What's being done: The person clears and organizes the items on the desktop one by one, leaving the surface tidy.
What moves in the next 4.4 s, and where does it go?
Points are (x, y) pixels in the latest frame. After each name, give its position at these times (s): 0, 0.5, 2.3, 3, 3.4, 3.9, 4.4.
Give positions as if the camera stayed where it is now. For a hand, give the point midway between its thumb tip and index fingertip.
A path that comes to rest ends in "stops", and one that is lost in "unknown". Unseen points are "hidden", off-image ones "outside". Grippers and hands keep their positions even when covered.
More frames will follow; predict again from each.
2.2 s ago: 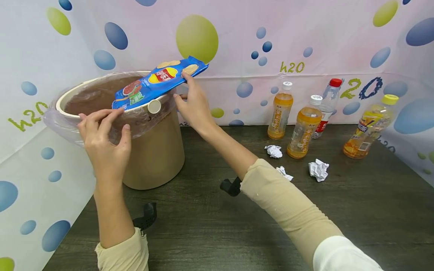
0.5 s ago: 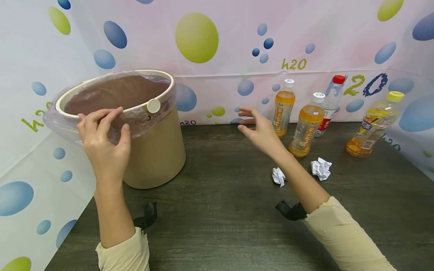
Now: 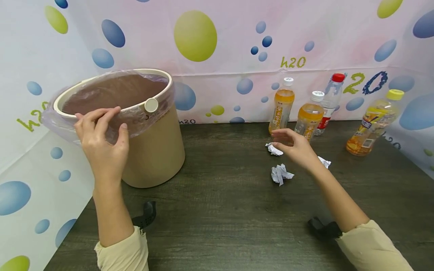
right hand: (272, 138) (276, 159) (279, 170) stops

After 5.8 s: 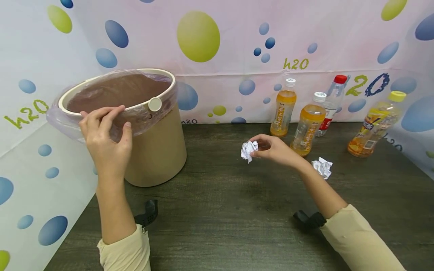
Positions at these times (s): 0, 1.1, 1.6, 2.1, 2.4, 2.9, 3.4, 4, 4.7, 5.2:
crumpled white paper ball: (250, 151) (223, 130) (210, 110) (194, 87) (180, 75) (154, 74) (149, 86) (151, 88) hidden hidden
right hand: (249, 148) (223, 128) (212, 108) (194, 84) (180, 73) (155, 71) (148, 83) (150, 85) (161, 84) (214, 100)

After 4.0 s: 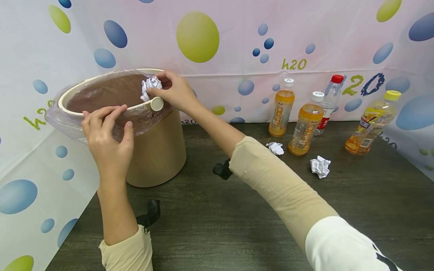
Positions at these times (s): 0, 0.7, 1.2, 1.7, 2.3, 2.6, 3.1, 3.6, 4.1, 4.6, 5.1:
right hand: (149, 85) (160, 84) (214, 99) (269, 118) (308, 141) (314, 146) (316, 158) (316, 162) stops

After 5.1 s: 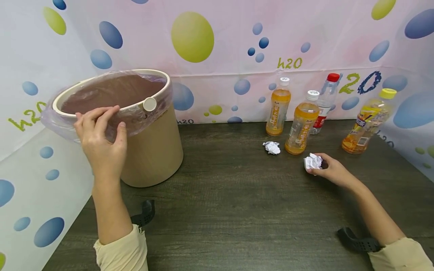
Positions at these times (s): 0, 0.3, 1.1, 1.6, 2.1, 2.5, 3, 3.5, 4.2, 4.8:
crumpled white paper ball: (313, 163) (309, 162) (287, 151) (272, 147) (259, 143) (252, 137) (240, 132) (229, 125) (214, 112) (191, 94)
right hand: (311, 162) (307, 162) (285, 151) (271, 148) (258, 143) (251, 138) (240, 132) (229, 124) (215, 113) (192, 95)

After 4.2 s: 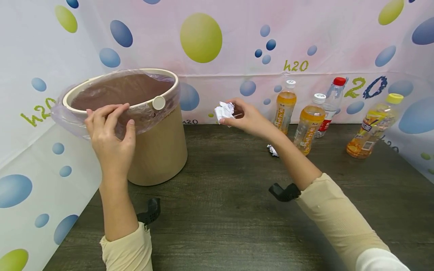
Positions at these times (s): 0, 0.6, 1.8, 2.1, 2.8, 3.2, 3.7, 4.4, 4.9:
crumpled white paper ball: (224, 111) (203, 93) (157, 69) (156, 78) (157, 80) (157, 81) hidden hidden hidden
right hand: (222, 113) (200, 95) (153, 71) (152, 81) (154, 83) (154, 82) (154, 82) (201, 91) (244, 114)

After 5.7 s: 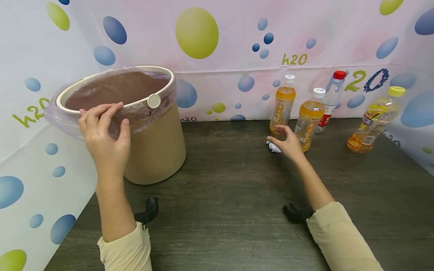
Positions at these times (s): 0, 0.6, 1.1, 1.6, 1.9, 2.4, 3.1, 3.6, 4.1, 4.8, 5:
crumpled white paper ball: (274, 147) (276, 145) (275, 146) (275, 147) (275, 147) (275, 147) (275, 146) (272, 143) (269, 141) (258, 135) (256, 131)
right hand: (272, 132) (272, 144) stops

